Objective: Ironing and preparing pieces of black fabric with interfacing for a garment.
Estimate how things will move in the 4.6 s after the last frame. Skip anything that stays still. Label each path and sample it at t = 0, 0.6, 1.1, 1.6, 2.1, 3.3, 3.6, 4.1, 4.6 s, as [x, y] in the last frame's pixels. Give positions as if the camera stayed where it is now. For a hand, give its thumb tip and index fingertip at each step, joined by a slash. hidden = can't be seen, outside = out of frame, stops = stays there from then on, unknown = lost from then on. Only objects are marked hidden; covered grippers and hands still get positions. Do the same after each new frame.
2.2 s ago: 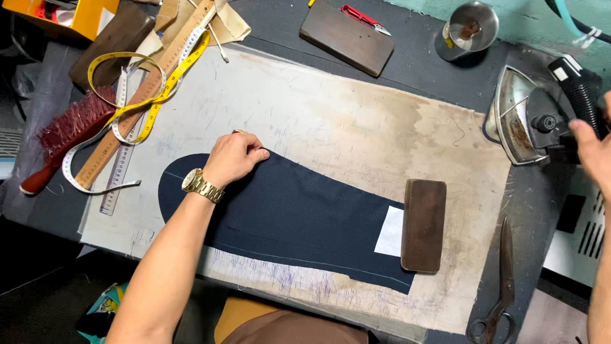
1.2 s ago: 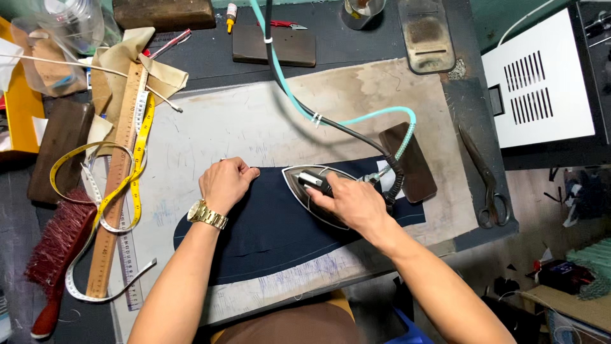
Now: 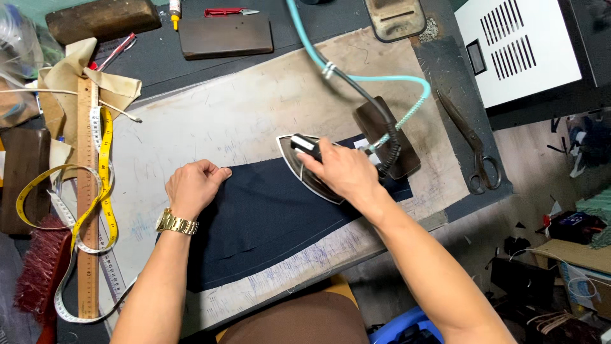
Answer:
steam iron with black handle: [321, 168] [298, 175] [315, 176] [250, 187] [236, 173] [221, 192] [236, 187] [265, 178] [240, 179]
brown rectangular metal weight with two small holes: [226, 36] [226, 36] [226, 36] [226, 36] [225, 41] [133, 314] stops
left hand: [228, 173]/[217, 181] [224, 173]/[212, 177] [223, 173]/[212, 178] [221, 167]/[210, 173] [226, 64]/[220, 44] [169, 302]/[131, 313] stops
right hand: [302, 158]/[327, 158] [273, 173]/[301, 166] [294, 178]/[318, 172] [233, 209]/[253, 187] [218, 200]/[242, 177] [204, 211]/[225, 182] [206, 190]/[236, 174] [262, 194]/[271, 163] [230, 198]/[245, 164]

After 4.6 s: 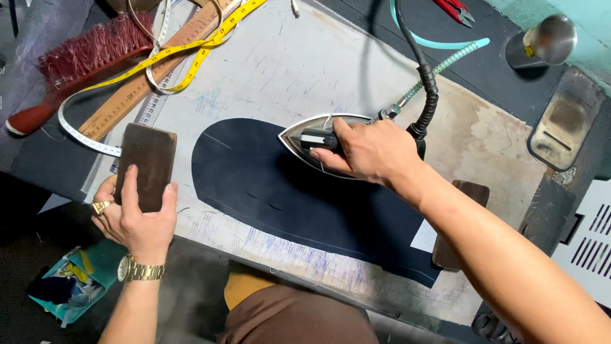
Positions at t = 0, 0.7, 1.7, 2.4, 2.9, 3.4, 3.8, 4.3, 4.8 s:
steam iron with black handle: [336, 146] [334, 139] [334, 137] [335, 137] [335, 130] [344, 120] [424, 111] [471, 126] [469, 127]
brown rectangular metal weight: [460, 225] [460, 225] [460, 225] [460, 225] [460, 225] [460, 225] [460, 225] [469, 225] [479, 273]
brown rectangular metal weight with two small holes: [145, 168] [145, 168] [147, 168] [146, 168] [153, 165] [361, 194] [330, 135] [324, 132] [324, 132]
left hand: [171, 182]/[135, 168] [170, 183]/[136, 168] [172, 183]/[136, 167] [172, 183]/[135, 168] [176, 185]/[142, 163] [353, 214]/[369, 191] [327, 159]/[342, 136] [474, 264]/[480, 216] [465, 291]/[479, 269]
right hand: [315, 154]/[349, 138] [308, 137]/[348, 129] [308, 136]/[345, 126] [309, 135]/[345, 126] [306, 131]/[340, 120] [316, 124]/[344, 116] [417, 94]/[446, 101] [476, 96]/[497, 113] [481, 100]/[495, 111]

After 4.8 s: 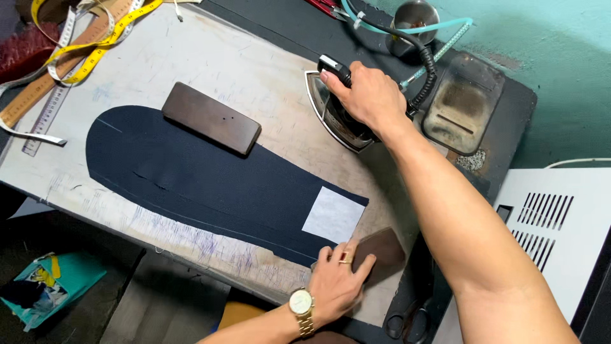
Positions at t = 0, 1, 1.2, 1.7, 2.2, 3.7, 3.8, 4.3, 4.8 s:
steam iron with black handle: [347, 109] [358, 138] [359, 142] [363, 135] [363, 135] [320, 181] [328, 183] [345, 200] [310, 192]
brown rectangular metal weight: [370, 258] [191, 226] stops
left hand: [360, 279]/[372, 254] [352, 239]/[361, 212] [354, 231]/[359, 219] [344, 230]/[345, 209] [350, 227]/[357, 201] [371, 256]/[363, 257] [357, 268]/[352, 280] [209, 219]/[205, 204] [211, 217]/[204, 203]
right hand: [324, 73]/[356, 89] [336, 108]/[356, 123] [348, 118]/[363, 102] [356, 205]/[369, 193] [367, 201]/[371, 188] [290, 172]/[318, 171] [302, 174]/[331, 173] [323, 207]/[337, 187] [279, 192]/[302, 177]

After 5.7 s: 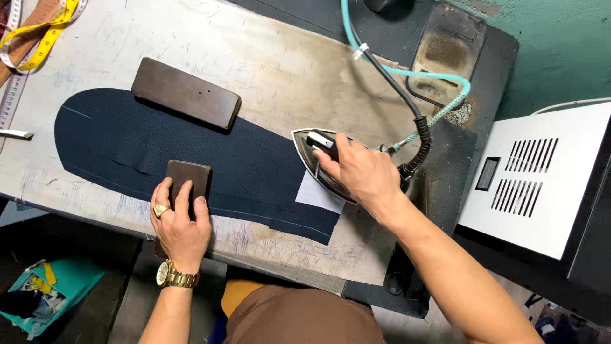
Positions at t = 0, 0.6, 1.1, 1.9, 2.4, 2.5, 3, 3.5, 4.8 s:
steam iron with black handle: [339, 164] [345, 170] [307, 163] [290, 158] [319, 162] [321, 162] [323, 161] [304, 162] [372, 260]
brown rectangular metal weight: [183, 208] [182, 210] [182, 210] [180, 203] [164, 200] [163, 199] [163, 199] [163, 198] [321, 153]
brown rectangular metal weight with two small holes: [186, 93] [186, 93] [178, 89] [165, 73] stops
left hand: [199, 197]/[191, 184] [194, 136]/[186, 100] [173, 116]/[189, 69] [201, 220]/[202, 188] [171, 218]/[172, 189] [178, 215]/[171, 187] [180, 212]/[173, 184] [183, 212]/[166, 182] [257, 139]/[274, 117]
right hand: [318, 157]/[344, 153] [325, 161]/[344, 153] [277, 152]/[297, 144] [255, 151]/[286, 143] [292, 160]/[325, 155] [295, 159]/[326, 154] [298, 159]/[329, 152] [260, 159]/[298, 153] [373, 242]/[379, 255]

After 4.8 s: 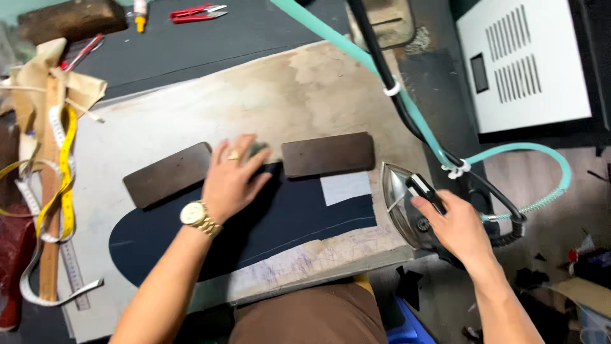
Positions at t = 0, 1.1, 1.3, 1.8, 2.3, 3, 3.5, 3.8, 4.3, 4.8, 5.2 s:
steam iron with black handle: [425, 212] [175, 222] [172, 239] [136, 248] [107, 273] [226, 248] [207, 228] [223, 264] [273, 265] [254, 223] [295, 274]
left hand: [269, 176]/[270, 151] [111, 256]/[98, 248] [98, 260]/[94, 250] [51, 283]/[56, 273] [43, 291]/[50, 282] [55, 292]/[58, 281] [57, 289]/[59, 276] [58, 288]/[60, 276] [60, 296]/[60, 286] [87, 291]/[84, 282] [95, 289]/[87, 281]
right hand: [416, 200]/[428, 206] [154, 251]/[181, 226] [153, 266]/[179, 243] [112, 251]/[150, 241] [83, 300]/[114, 282] [223, 259]/[248, 245] [193, 264]/[220, 233] [204, 314]/[228, 282] [265, 286]/[293, 269] [241, 256]/[269, 229] [285, 320]/[308, 295]

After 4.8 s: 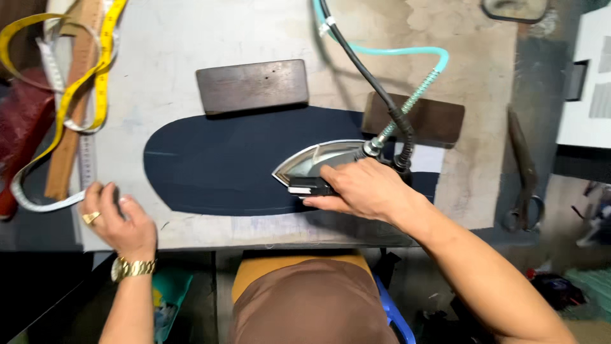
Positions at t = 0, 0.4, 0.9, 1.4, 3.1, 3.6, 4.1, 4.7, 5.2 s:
steam iron with black handle: [329, 172] [351, 236] [278, 163] [212, 196] [421, 186] [446, 178] [383, 188] [428, 198] [440, 223]
brown rectangular metal weight with two small holes: [252, 87] [252, 87] [252, 87] [252, 87] [252, 87] [252, 87] [252, 87] [255, 81] [389, 161]
left hand: [119, 197]/[114, 186] [123, 197]/[114, 186] [106, 205]/[99, 192] [97, 207]/[91, 195] [103, 196]/[114, 213] [96, 197]/[107, 217] [231, 112]/[225, 91] [279, 109]/[281, 69] [399, 181]/[422, 159]
right hand: [309, 204]/[342, 183] [337, 279]/[359, 260] [267, 186]/[298, 173] [199, 230]/[215, 200] [402, 205]/[438, 192] [427, 199]/[465, 187] [361, 226]/[382, 200] [412, 235]/[438, 214] [424, 259]/[440, 242]

